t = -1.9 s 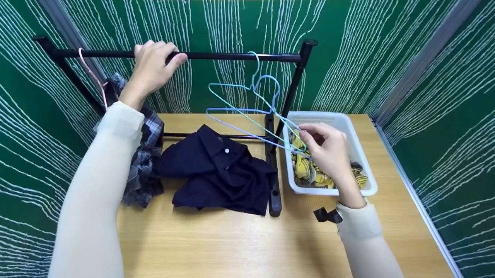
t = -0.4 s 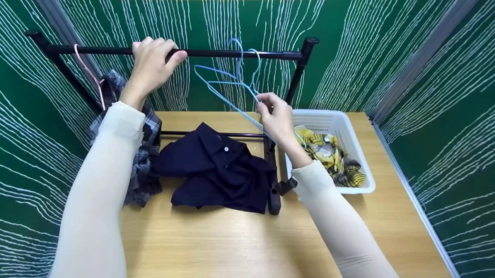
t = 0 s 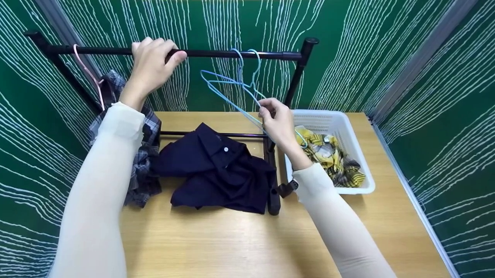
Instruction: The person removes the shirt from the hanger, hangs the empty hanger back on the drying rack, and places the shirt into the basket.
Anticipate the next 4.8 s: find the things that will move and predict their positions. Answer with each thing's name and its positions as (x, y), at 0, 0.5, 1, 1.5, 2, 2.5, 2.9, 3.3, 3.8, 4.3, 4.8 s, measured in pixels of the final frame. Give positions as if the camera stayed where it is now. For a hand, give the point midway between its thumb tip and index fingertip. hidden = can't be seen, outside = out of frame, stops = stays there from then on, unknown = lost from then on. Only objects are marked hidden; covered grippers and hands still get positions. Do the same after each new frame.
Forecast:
blue wire hanger: (238, 93) (249, 93) (251, 97) (248, 96) (245, 97) (252, 101) stops
left hand: (192, 54) (191, 54) (191, 54) (191, 54) (191, 54) (193, 49) (184, 65) (197, 105) (204, 140) (210, 160) (215, 170)
right hand: (270, 105) (281, 104) (285, 105) (282, 105) (285, 106) (282, 129) (275, 156) (270, 170) (269, 173) (262, 175) (252, 179)

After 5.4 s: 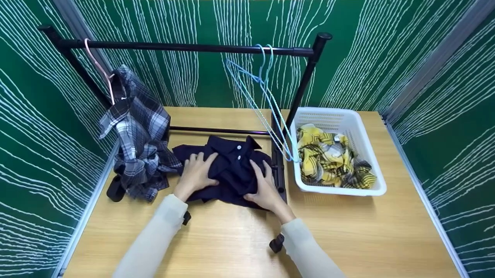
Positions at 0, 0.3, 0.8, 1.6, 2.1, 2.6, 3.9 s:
navy shirt: (228, 171) (231, 172) (234, 170) (258, 178) (287, 169) (326, 158) (326, 150)
left hand: (229, 166) (233, 169) (233, 163) (259, 170) (286, 166) (327, 151) (339, 149)
right hand: (258, 177) (261, 175) (264, 171) (291, 176) (321, 164) (368, 148) (344, 137)

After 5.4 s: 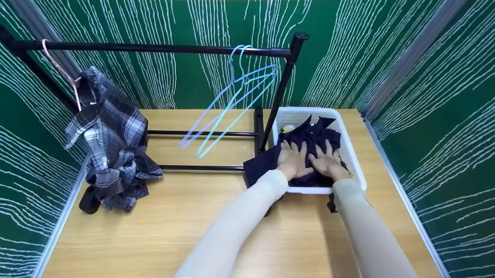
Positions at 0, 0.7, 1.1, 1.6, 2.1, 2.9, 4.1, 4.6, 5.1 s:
navy shirt: (306, 153) (305, 152) (307, 152) (312, 149) (314, 150) (318, 151) (314, 149) stops
left hand: (320, 154) (298, 141) (281, 158) (271, 166) (289, 148) (320, 152) (320, 159) stops
right hand: (323, 147) (332, 137) (310, 140) (290, 159) (307, 148) (327, 148) (321, 149) stops

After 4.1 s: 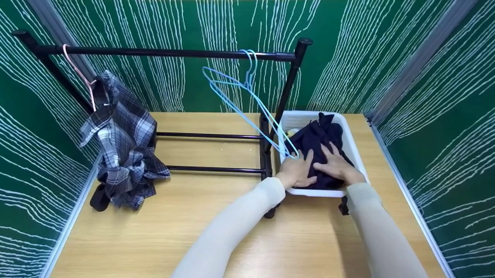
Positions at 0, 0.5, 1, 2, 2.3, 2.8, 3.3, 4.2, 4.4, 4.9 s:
left hand: (325, 162) (323, 164) (323, 164) (294, 165) (271, 169) (237, 156) (201, 139) (93, 88) (89, 82) (97, 76)
right hand: (326, 152) (327, 154) (329, 155) (332, 148) (322, 150) (309, 153) (300, 156) (298, 158) (298, 161) (300, 164)

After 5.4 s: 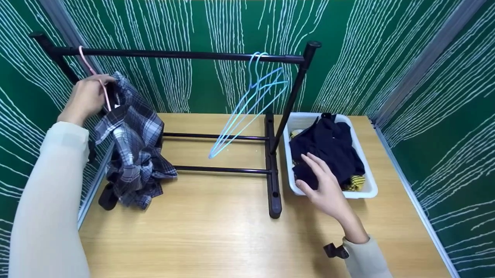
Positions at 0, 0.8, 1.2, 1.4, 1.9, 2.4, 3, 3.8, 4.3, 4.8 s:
grey plaid shirt: (134, 143) (143, 148) (149, 151) (155, 152) (154, 152) (164, 148) (172, 145) (181, 141) (193, 148) (210, 153)
pink wire hanger: (104, 90) (138, 91) (152, 91) (156, 92) (153, 93) (165, 96) (170, 95) (165, 88) (181, 96) (201, 103)
left hand: (119, 81) (146, 85) (157, 83) (157, 83) (158, 82) (157, 83) (165, 80) (158, 74) (173, 80) (190, 87)
right hand: (309, 167) (305, 155) (301, 148) (299, 148) (301, 150) (304, 152) (306, 154) (310, 154) (313, 150) (301, 131)

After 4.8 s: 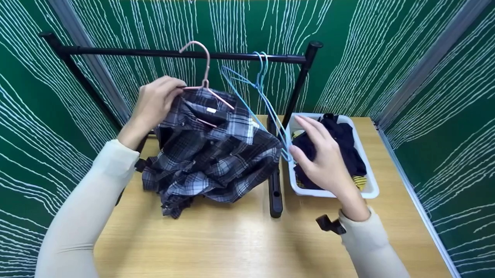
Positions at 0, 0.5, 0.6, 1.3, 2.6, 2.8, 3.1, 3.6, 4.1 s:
grey plaid shirt: (212, 150) (218, 154) (218, 155) (226, 159) (229, 161) (227, 161) (226, 160) stops
pink wire hanger: (204, 101) (219, 108) (221, 109) (229, 117) (233, 118) (229, 117) stops
left hand: (193, 85) (207, 94) (208, 94) (214, 106) (211, 114) (218, 111) (224, 107) (231, 104) (236, 98)
right hand: (303, 129) (268, 120) (268, 119) (277, 121) (280, 124) (275, 125) (275, 124) (274, 125) (270, 127)

